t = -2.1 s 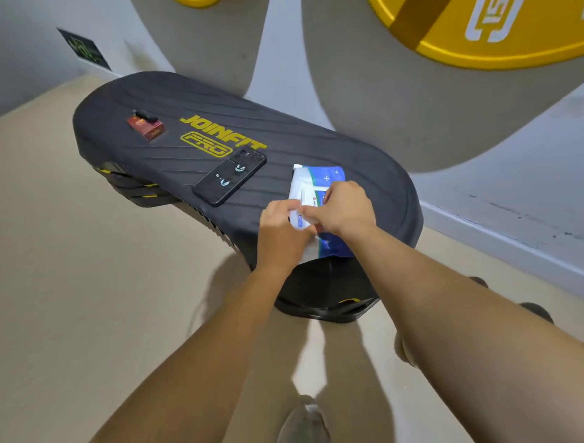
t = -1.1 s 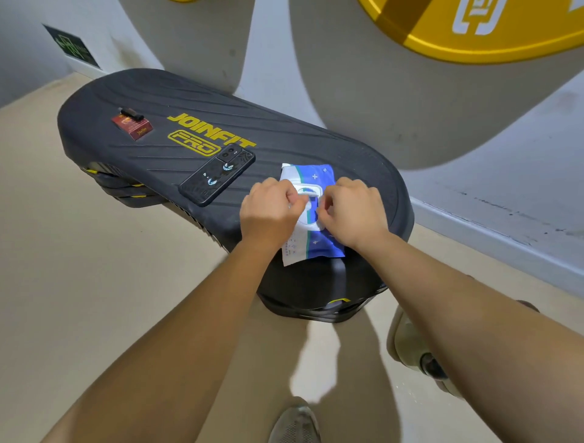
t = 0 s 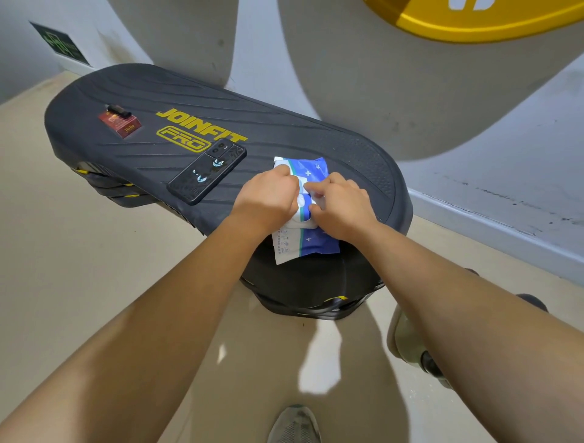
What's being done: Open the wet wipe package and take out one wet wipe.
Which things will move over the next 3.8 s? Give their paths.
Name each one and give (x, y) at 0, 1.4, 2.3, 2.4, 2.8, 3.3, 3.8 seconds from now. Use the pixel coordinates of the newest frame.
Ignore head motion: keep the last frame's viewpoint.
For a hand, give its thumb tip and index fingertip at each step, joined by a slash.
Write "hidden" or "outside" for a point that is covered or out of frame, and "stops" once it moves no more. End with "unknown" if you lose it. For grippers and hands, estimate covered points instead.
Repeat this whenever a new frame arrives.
white wet wipe: hidden (300, 196) (298, 198) (298, 198) (297, 193) (290, 189) (289, 182)
left hand: (292, 188)/(287, 190) (295, 183)/(292, 196) (292, 186)/(281, 201) (291, 185)/(282, 196) (293, 182)/(290, 193) (283, 172)/(280, 178) (282, 167)/(279, 175)
right hand: (311, 202)/(308, 179) (312, 202)/(306, 180) (313, 202)/(306, 181) (313, 201)/(307, 181) (311, 203)/(309, 193) (307, 204)/(306, 194) (309, 198)/(302, 180)

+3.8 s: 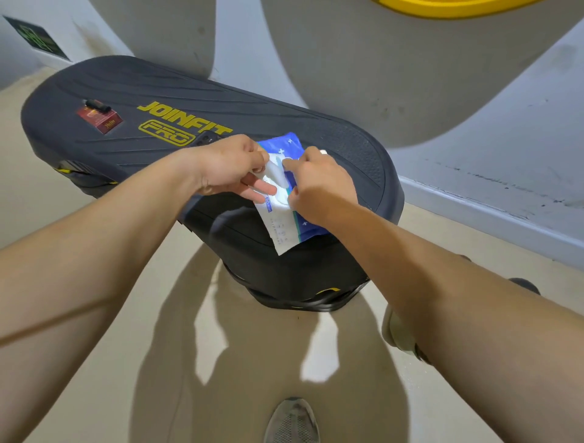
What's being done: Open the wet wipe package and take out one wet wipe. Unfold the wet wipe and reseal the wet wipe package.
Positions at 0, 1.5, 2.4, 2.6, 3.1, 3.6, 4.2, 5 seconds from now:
blue and white wet wipe package: (287, 195) (281, 196) (289, 195) (299, 208) stops
white wet wipe: (275, 174) (262, 131) (254, 76) (267, 74) (308, 105) (333, 96) (338, 92) (388, 112)
left hand: (267, 158)/(264, 166) (238, 77)/(233, 81) outside/(212, 7) outside (234, 32)/(218, 28) (232, 50)/(235, 64) (217, 72)/(211, 71) (395, 76)/(377, 96)
right hand: (297, 189)/(289, 171) (269, 215)/(287, 166) (273, 170)/(303, 126) (267, 139)/(302, 73) (334, 91)/(336, 100) (378, 48)/(381, 95) (436, 53)/(416, 74) (423, 2)/(425, 44)

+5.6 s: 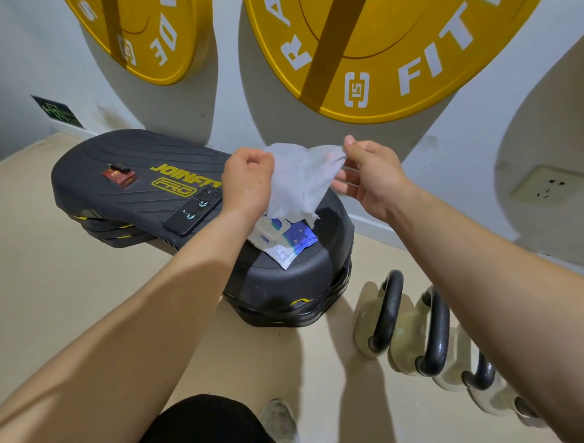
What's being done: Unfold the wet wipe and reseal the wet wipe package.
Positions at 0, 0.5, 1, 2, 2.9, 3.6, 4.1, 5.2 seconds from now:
blue and white wet wipe package: (281, 235) (281, 235) (281, 235) (280, 234) (277, 232) (277, 230) (278, 226) (273, 223)
white wet wipe: (299, 179) (348, 185) (303, 242) (328, 235) (323, 228) (322, 225) (323, 224) hidden
white wet wipe: hidden (237, 171) (262, 166) (270, 222) (276, 224) hidden hidden hidden
left hand: (267, 157)/(270, 166) (199, 157)/(204, 154) (240, 137)/(255, 142) (265, 217)/(270, 216) (268, 220)/(271, 220) (263, 221)/(271, 224) (264, 218)/(273, 216) (266, 223)/(253, 216)
right hand: (344, 139)/(344, 152) (393, 146)/(379, 158) (274, 196)/(270, 194) (293, 222)/(305, 217) (290, 214)/(295, 206) (291, 211)/(296, 204) (291, 211)/(294, 206) (285, 238)/(276, 228)

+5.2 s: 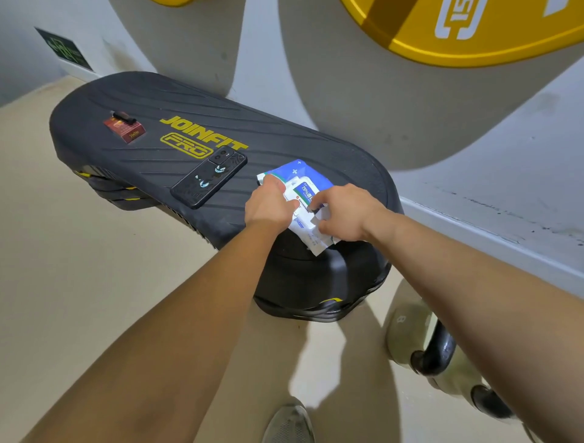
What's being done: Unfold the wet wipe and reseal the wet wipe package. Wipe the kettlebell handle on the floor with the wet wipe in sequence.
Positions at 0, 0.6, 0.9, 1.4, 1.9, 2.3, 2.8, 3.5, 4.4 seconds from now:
blue and white wet wipe package: (304, 201) (305, 204) (310, 205) (308, 206) (304, 201) (317, 205) (303, 200) stops
white wet wipe: hidden (361, 227) (363, 219) (365, 233) (373, 234) (380, 234) (505, 301) (456, 327) (450, 312)
left hand: (296, 200)/(280, 190) (273, 197)/(291, 183) (279, 182)/(285, 188) (283, 197)/(290, 188) (295, 206)/(287, 200) (324, 185)/(318, 189) (505, 277)/(493, 275) (434, 294)/(430, 280) (432, 317)/(439, 316)
right hand: (322, 223)/(309, 208) (327, 186)/(332, 195) (339, 178)/(330, 184) (315, 199)/(310, 184) (316, 225)/(310, 212) (350, 190)/(351, 196) (534, 243)/(509, 250) (489, 323)/(477, 306) (448, 315)/(439, 319)

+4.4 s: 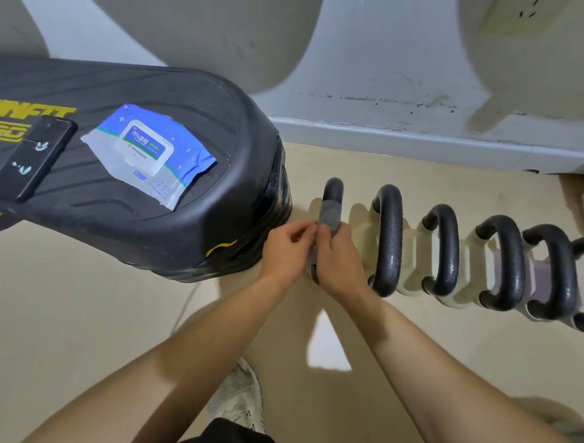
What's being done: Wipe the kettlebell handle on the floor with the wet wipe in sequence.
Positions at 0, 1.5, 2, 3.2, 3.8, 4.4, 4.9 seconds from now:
white wet wipe: (329, 217) (320, 262) (323, 272) (324, 270) (328, 228) (331, 195) (332, 192)
left hand: (314, 228)/(321, 226) (310, 270)/(308, 270) (310, 284)/(307, 282) (310, 263)/(309, 251) (320, 233)/(323, 244) (339, 201)/(323, 223) (336, 183)/(325, 202)
right hand: (324, 221)/(324, 228) (330, 282)/(325, 254) (327, 287)/(333, 263) (334, 278)/(325, 285) (346, 233)/(332, 242) (339, 206)/(326, 227) (342, 195)/(342, 192)

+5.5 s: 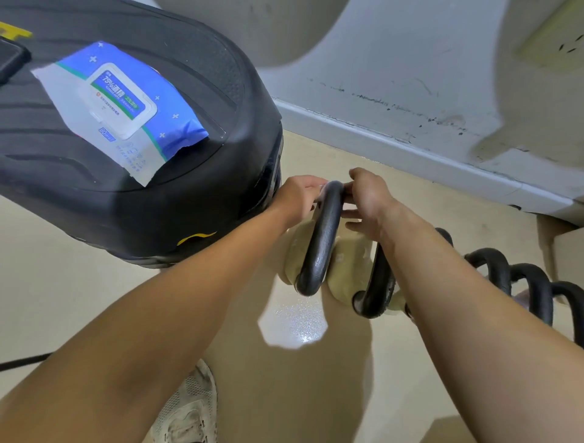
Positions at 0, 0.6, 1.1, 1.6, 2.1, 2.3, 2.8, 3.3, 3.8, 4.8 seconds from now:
white wet wipe: (324, 190) (326, 185) (325, 188) (321, 185) (324, 187) (322, 188) (345, 202) (337, 185) (333, 186) (331, 182)
left hand: (329, 190)/(335, 191) (331, 179)/(331, 198) (328, 201)/(334, 189) (326, 197)/(325, 182) (327, 201)/(331, 186) (318, 189)/(323, 187) (327, 188)/(331, 192) (317, 189)/(327, 185) (323, 183)/(330, 177) (332, 182)/(340, 189)
right hand: (350, 171)/(331, 190) (354, 168)/(329, 185) (353, 207)/(335, 214) (343, 210)/(331, 212) (358, 193)/(341, 190) (366, 188)/(346, 187) (352, 195)/(332, 202) (358, 197)/(334, 196) (369, 180)/(334, 179) (364, 166)/(330, 167)

